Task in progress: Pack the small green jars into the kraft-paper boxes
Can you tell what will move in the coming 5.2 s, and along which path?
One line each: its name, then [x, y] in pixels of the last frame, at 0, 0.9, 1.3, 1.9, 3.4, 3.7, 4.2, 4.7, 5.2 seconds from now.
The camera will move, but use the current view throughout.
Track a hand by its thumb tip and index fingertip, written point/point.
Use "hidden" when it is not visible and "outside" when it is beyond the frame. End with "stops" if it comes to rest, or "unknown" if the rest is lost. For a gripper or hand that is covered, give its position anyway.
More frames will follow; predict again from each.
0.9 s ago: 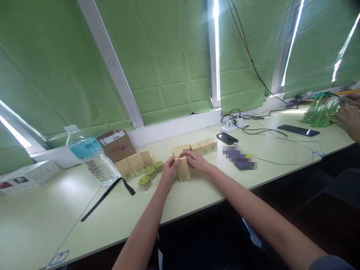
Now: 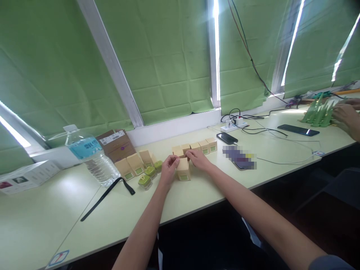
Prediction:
kraft-paper box with green label: [183, 170] [183, 170] [184, 171] [189, 168] [188, 156] stops
right hand: [187, 152]/[186, 160] [185, 157]/[189, 164] [184, 157]/[189, 167] [186, 168]/[185, 161] [198, 151]/[195, 151] [196, 153]/[193, 151] [198, 150]/[193, 144] unknown

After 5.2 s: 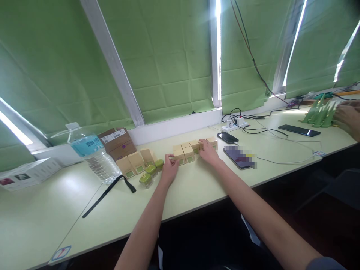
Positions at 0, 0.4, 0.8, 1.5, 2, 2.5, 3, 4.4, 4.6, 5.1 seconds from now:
kraft-paper box with green label: [147, 157] [147, 157] [147, 157] [147, 157] [147, 157] [147, 157] [147, 157] [182, 165] [186, 164] [190, 169]
small green-lidded jar: [159, 164] [159, 164] [159, 164] [159, 164] [159, 164] [160, 163] [176, 173] [191, 152] stops
left hand: [178, 160]/[174, 157] [179, 160]/[174, 157] [179, 160]/[174, 157] [179, 160]/[174, 157] [173, 159]/[173, 156] [162, 165]/[162, 161] [179, 169]/[173, 169] [174, 155]/[174, 150] [182, 157]/[181, 152] [190, 166]/[187, 158]
right hand: [203, 151]/[200, 141] [203, 152]/[199, 142] [208, 147]/[209, 139] [201, 148]/[197, 146] [188, 165]/[187, 169] [188, 166]/[187, 169] [182, 169]/[182, 169] [189, 150]/[193, 151] [188, 152]/[191, 151] [188, 153]/[190, 152]

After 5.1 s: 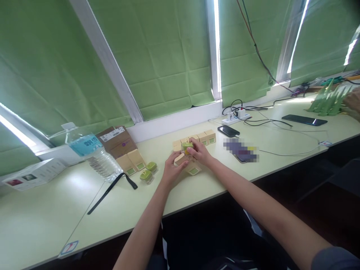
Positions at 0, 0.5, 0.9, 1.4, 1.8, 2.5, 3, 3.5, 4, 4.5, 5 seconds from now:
small green-lidded jar: [188, 149] [188, 148] [189, 146] [185, 150] [184, 151] [183, 153] hidden hidden hidden [186, 165] [187, 164]
left hand: [189, 161]/[186, 154] [192, 166]/[186, 156] [192, 165]/[184, 156] [190, 164]/[181, 156] [190, 163]/[180, 156] [191, 163]/[180, 157] [191, 163]/[181, 157] [191, 164]/[182, 157] [191, 165]/[181, 158] [193, 169]/[184, 162] [194, 170]/[184, 162]

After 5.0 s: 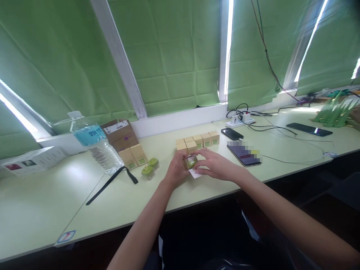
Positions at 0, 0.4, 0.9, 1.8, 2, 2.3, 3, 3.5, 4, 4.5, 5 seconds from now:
left hand: [197, 169]/[187, 160] [197, 169]/[189, 161] [195, 168]/[188, 160] [194, 165]/[187, 155] [191, 159]/[185, 153] [187, 155]/[185, 158] [183, 154]/[185, 152] [183, 153]/[185, 154] [182, 154]/[185, 155] stops
right hand: [197, 172]/[196, 172] [198, 171]/[197, 171] [202, 162]/[194, 165] [189, 146]/[188, 150] [193, 146]/[190, 152] [191, 152]/[191, 154] [192, 149]/[190, 155] [191, 151]/[191, 154] [191, 151]/[192, 155] [191, 151]/[194, 160] [191, 151]/[194, 161]

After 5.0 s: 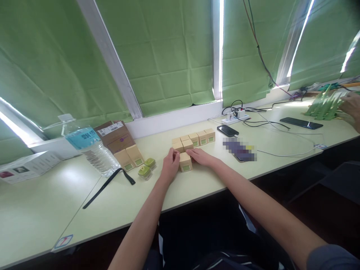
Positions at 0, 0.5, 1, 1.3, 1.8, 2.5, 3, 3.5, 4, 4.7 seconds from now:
kraft-paper box with green label: [186, 162] [186, 160] [201, 145] [202, 144] [201, 144] [198, 146] stops
small green-lidded jar: [150, 164] [150, 164] [150, 164] [150, 164] [150, 164] [150, 164] [150, 164] [151, 163] [152, 163] [181, 161]
small green-lidded jar: [145, 173] [145, 173] [145, 173] [145, 173] [145, 173] [145, 173] [145, 173] [148, 171] [150, 170] [171, 164]
left hand: [178, 154]/[179, 156] [176, 152]/[178, 154] [177, 153]/[178, 155] [177, 154]/[178, 155] [178, 154]/[179, 155] [179, 155]/[180, 156] [184, 161]/[186, 162] [154, 157]/[156, 154] [155, 163]/[152, 160] [170, 163]/[168, 162]
right hand: [186, 150]/[190, 160] [183, 165]/[182, 154] [203, 144]/[199, 140] [206, 144]/[202, 140] [202, 145]/[198, 141] [202, 144]/[197, 140] [186, 164]/[187, 167] [187, 165]/[186, 166] [187, 164]/[186, 166] [183, 167]/[178, 157]

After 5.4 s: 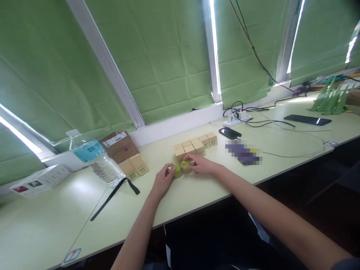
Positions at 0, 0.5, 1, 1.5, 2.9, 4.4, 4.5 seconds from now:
kraft-paper box with green label: [139, 165] [139, 165] [140, 167] [145, 169] [191, 171] stops
small green-lidded jar: [185, 167] [187, 166] [188, 166] [189, 160] [193, 152] [198, 148] [198, 148]
left hand: [176, 168]/[175, 167] [176, 170]/[176, 167] [140, 155]/[136, 153] [144, 161]/[141, 161] [191, 172]/[188, 163] stops
right hand: [186, 168]/[184, 162] [187, 172]/[183, 164] [187, 175]/[183, 164] [186, 168]/[184, 157] [188, 157]/[188, 147] [198, 145]/[195, 144] [198, 145]/[195, 144]

